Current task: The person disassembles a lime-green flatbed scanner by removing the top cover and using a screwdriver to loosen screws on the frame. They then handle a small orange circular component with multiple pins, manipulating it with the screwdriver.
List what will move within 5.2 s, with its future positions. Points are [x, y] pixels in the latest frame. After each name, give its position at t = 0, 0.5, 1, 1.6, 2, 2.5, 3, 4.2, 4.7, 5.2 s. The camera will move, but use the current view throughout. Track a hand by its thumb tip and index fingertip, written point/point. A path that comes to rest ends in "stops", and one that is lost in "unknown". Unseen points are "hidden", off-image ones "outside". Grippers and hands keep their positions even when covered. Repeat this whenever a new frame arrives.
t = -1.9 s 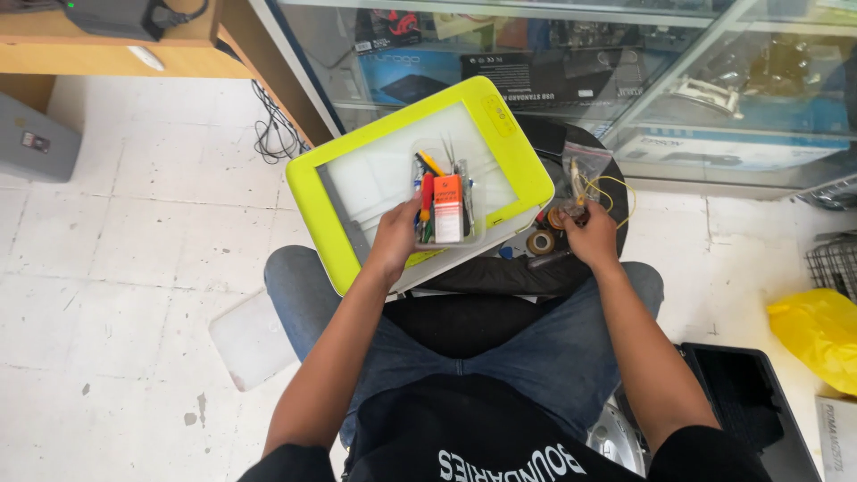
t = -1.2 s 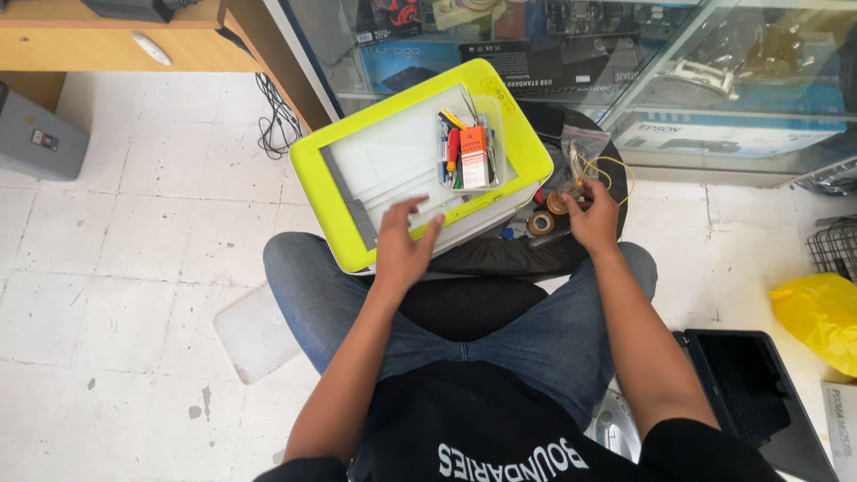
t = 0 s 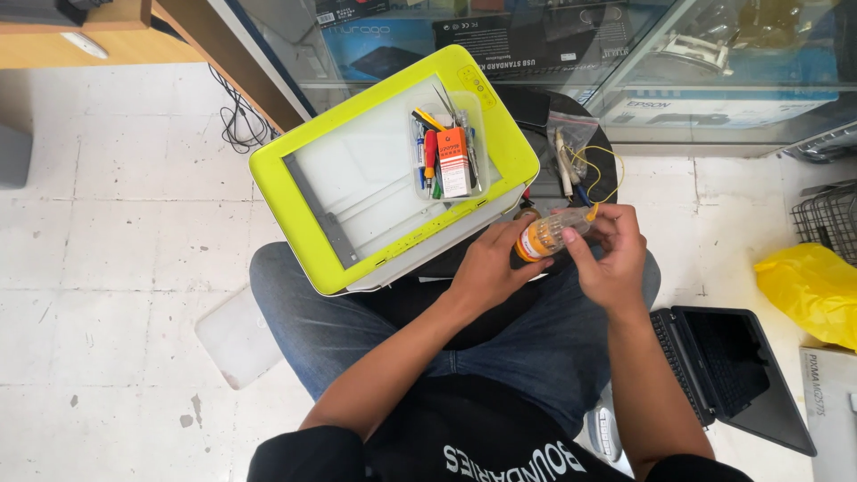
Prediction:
round orange screwdriver bit holder: [537, 241] [508, 233] [364, 228] [355, 225] stops
clear plastic cap with orange loop: [572, 222] [618, 194] [559, 190] hidden hidden hidden hidden hidden hidden hidden
red and yellow screwdriver: [430, 153] [430, 153] [430, 153] [430, 153] [425, 133] [447, 142] [471, 153] [469, 152] [458, 173] [369, 289]
small metal screwdriver bit: hidden hidden hidden hidden hidden hidden hidden [279, 256] [302, 267] [328, 289]
left hand: [546, 265]/[531, 217] [522, 251]/[503, 213] [383, 244]/[360, 210] [351, 274]/[312, 229] [322, 280]/[289, 251] [324, 275]/[297, 248] [334, 241]/[327, 231] [273, 261]/[271, 256] [297, 272]/[295, 267] [325, 295]/[319, 288]
right hand: [560, 231]/[584, 212] [629, 199]/[653, 184] [553, 191]/[571, 182] [449, 175]/[438, 177] [431, 174]/[434, 180] [427, 168]/[421, 173] [449, 118]/[450, 114] [446, 148]/[435, 141] [441, 175]/[432, 156] [348, 295]/[340, 281]

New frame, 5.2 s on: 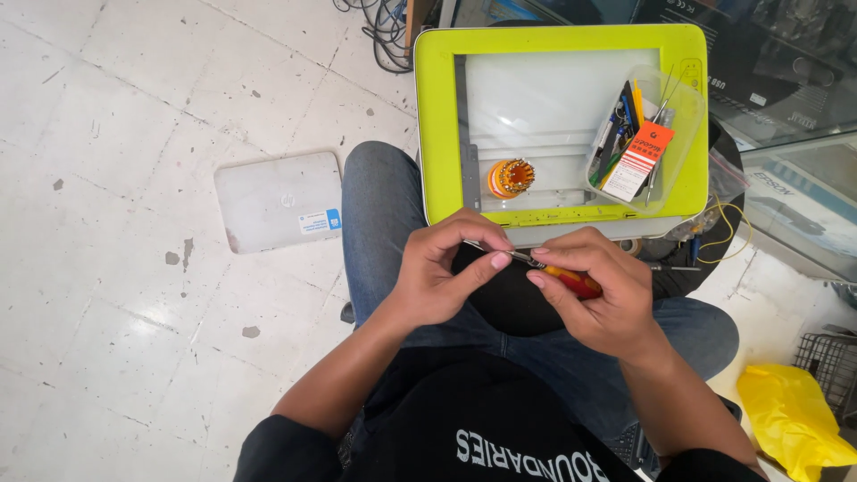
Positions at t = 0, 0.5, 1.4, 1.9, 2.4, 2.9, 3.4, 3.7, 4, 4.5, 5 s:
red and yellow screwdriver: [568, 278] [580, 304] [554, 253] [560, 249] [553, 244] [510, 237] [493, 237] [482, 232] [476, 231] [478, 232] [486, 238]
small metal screwdriver bit: [513, 253] [526, 282] [505, 254] [508, 250] [501, 242] [474, 233] hidden hidden hidden hidden [464, 234]
left hand: [507, 258]/[505, 247] [529, 286]/[531, 277] [475, 228]/[471, 214] [489, 222]/[484, 210] [478, 229]/[476, 210] [467, 229]/[464, 217] [466, 227]/[461, 215] [466, 227]/[461, 215] [465, 229]/[461, 217] [466, 228]/[460, 217] [468, 230]/[468, 223]
right hand: [531, 269]/[534, 253] [546, 293]/[549, 281] [561, 245]/[578, 230] [567, 242]/[586, 231] [554, 238]/[572, 230] [498, 234]/[519, 222] [483, 237]/[498, 222] [483, 236]/[485, 214] [474, 238]/[486, 223] [480, 237]/[481, 219] [487, 246]/[492, 230]

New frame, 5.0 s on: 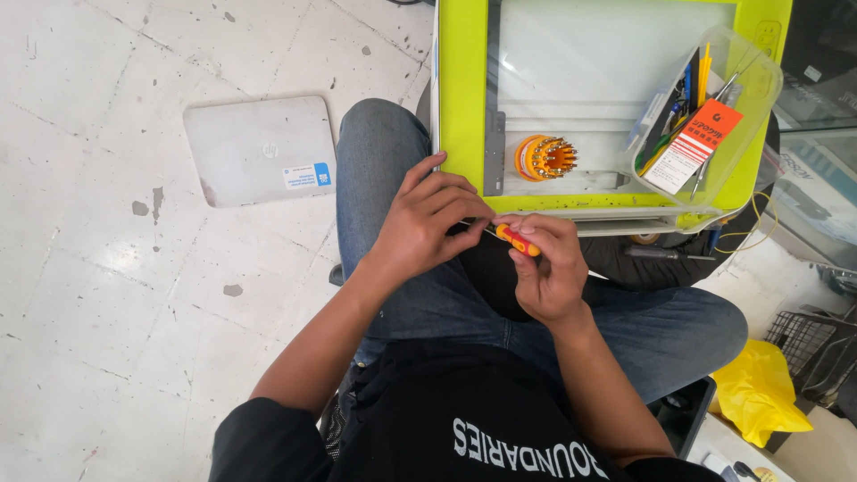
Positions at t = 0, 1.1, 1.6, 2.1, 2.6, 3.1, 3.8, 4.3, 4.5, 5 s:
round orange screwdriver bit holder: [544, 158] [544, 158] [544, 158] [544, 158] [544, 158] [551, 158] [562, 151] [556, 161] [552, 162] [553, 168]
red and yellow screwdriver: [517, 240] [588, 211] [591, 222] [634, 232] [573, 243] [592, 236] [595, 243] [591, 244] [595, 242] [589, 228]
small metal screwdriver bit: [487, 228] [526, 222] [527, 223] [540, 210] [538, 214] hidden hidden hidden hidden hidden
left hand: [490, 220]/[491, 213] [518, 229]/[516, 209] [526, 227]/[523, 219] [527, 214]/[529, 206] [531, 211]/[536, 203] [534, 154]/[549, 156] [584, 149]/[552, 173] [540, 203]/[572, 119] [534, 185]/[562, 121] [539, 192]/[560, 135]
right hand: [515, 247]/[523, 229] [618, 216]/[621, 191] [598, 222]/[618, 199] [605, 224]/[626, 203] [542, 216]/[547, 210] [566, 210]/[564, 208] [573, 218]/[573, 214] [569, 216]/[574, 209] [570, 214]/[574, 204] [560, 205]/[580, 186]

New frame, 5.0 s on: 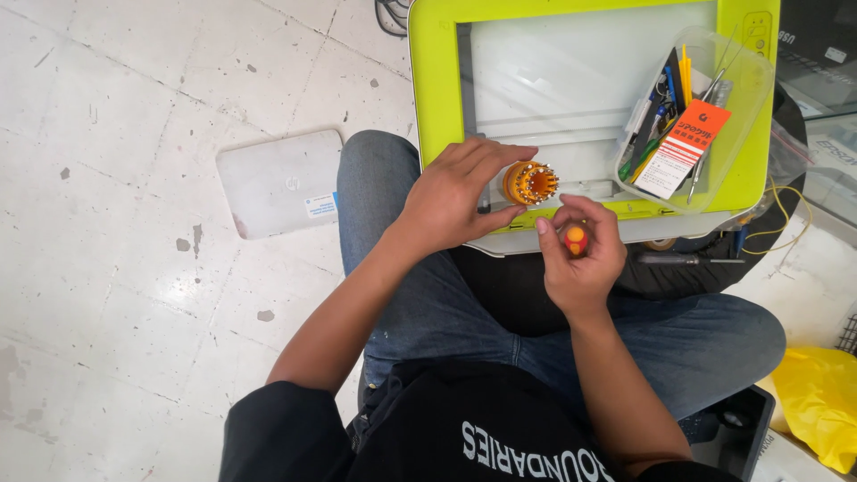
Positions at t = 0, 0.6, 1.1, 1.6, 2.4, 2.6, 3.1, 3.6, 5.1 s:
round orange screwdriver bit holder: [530, 183] [524, 189] [525, 193] [528, 191] [526, 195] [524, 195] [526, 202] [528, 203] [536, 200]
red and yellow screwdriver: [574, 240] [573, 234] [571, 239] [571, 243] [567, 245] [568, 245] [569, 244] [572, 247] [592, 209]
left hand: [521, 208]/[531, 152] [519, 212]/[527, 156] [514, 214]/[530, 165] [510, 212]/[534, 167] [520, 221]/[539, 165] [518, 221]/[537, 164] [512, 222]/[540, 173] [511, 222]/[545, 172] [522, 221]/[552, 170]
right hand: [543, 218]/[561, 198] [539, 215]/[559, 194] [535, 219]/[554, 200] [531, 224]/[549, 206] [529, 225]/[536, 214] [530, 224]/[535, 215] [535, 222]/[539, 220] [545, 221]/[549, 216] [556, 199]/[563, 203]

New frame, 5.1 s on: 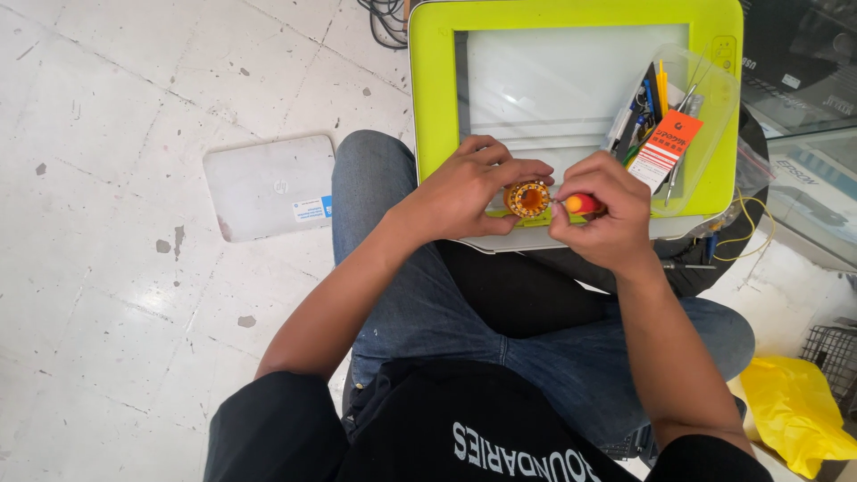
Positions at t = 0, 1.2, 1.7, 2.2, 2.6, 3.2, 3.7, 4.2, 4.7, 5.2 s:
lime-green flatbed scanner: [576, 120] [569, 121] [568, 129] [561, 128] [558, 118] [576, 110] [592, 103] [581, 105] [573, 103] [567, 113]
red and yellow screwdriver: [581, 205] [560, 259] [548, 268] [503, 258] [571, 261] [621, 210] [600, 206] [588, 213] [579, 213] [593, 214]
small metal screwdriver bit: [552, 201] [522, 248] [507, 248] [478, 237] [532, 240] [590, 194] [561, 183] [556, 186] hidden hidden
left hand: [514, 219]/[544, 169] [488, 256]/[482, 225] [486, 231]/[479, 224] [479, 235]/[480, 211] [485, 230]/[487, 221] [539, 219]/[528, 154] [540, 215]/[534, 164] [540, 214]/[533, 165] [536, 217]/[523, 164] [537, 217]/[523, 166]
right hand: [548, 196]/[555, 199] [523, 251]/[537, 249] [514, 253]/[520, 249] [480, 244]/[493, 241] [541, 246]/[546, 244] [587, 196]/[600, 186] [565, 185]/[574, 187] [566, 184]/[561, 187] [530, 210]/[558, 174] [548, 203]/[568, 172]

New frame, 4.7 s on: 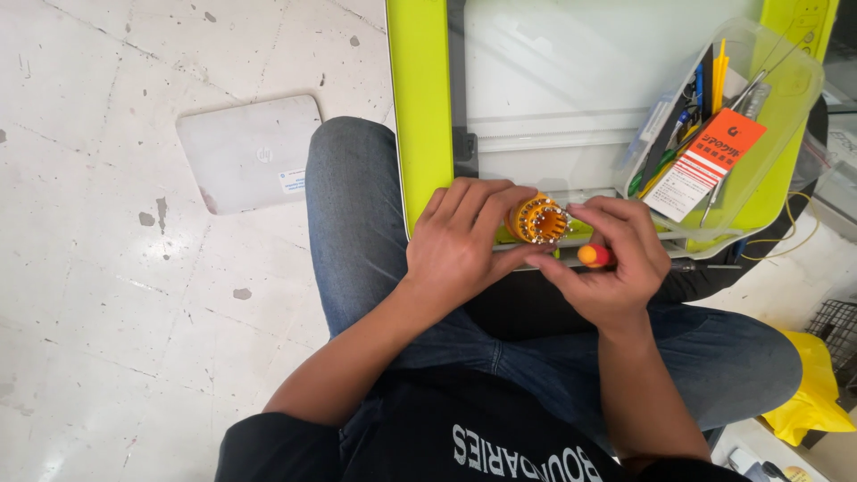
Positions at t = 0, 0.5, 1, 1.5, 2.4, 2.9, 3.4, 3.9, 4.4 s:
lime-green flatbed scanner: [600, 104] [590, 120] [605, 124] [622, 128] [618, 126] [617, 141] stops
red and yellow screwdriver: [595, 256] [611, 252] [617, 250] [614, 259] [640, 256] [625, 275] [591, 287] [656, 333] [659, 344]
small metal screwdriver bit: hidden hidden hidden hidden [601, 235] [569, 256] [532, 285] [561, 336] [568, 343]
left hand: [542, 245]/[529, 186] [543, 246]/[530, 188] [544, 242]/[538, 182] [543, 234]/[537, 185] [544, 236]/[538, 189] [541, 264]/[527, 219] [534, 299]/[537, 288] [553, 346]/[551, 335] [559, 350]/[558, 347]
right hand: [535, 247]/[573, 202] [557, 231]/[585, 199] [568, 227]/[591, 222] [574, 234]/[583, 235] [603, 232]/[612, 236] [576, 260]/[585, 257] [535, 276]/[556, 277] [698, 348]/[645, 309] [681, 355]/[657, 325]

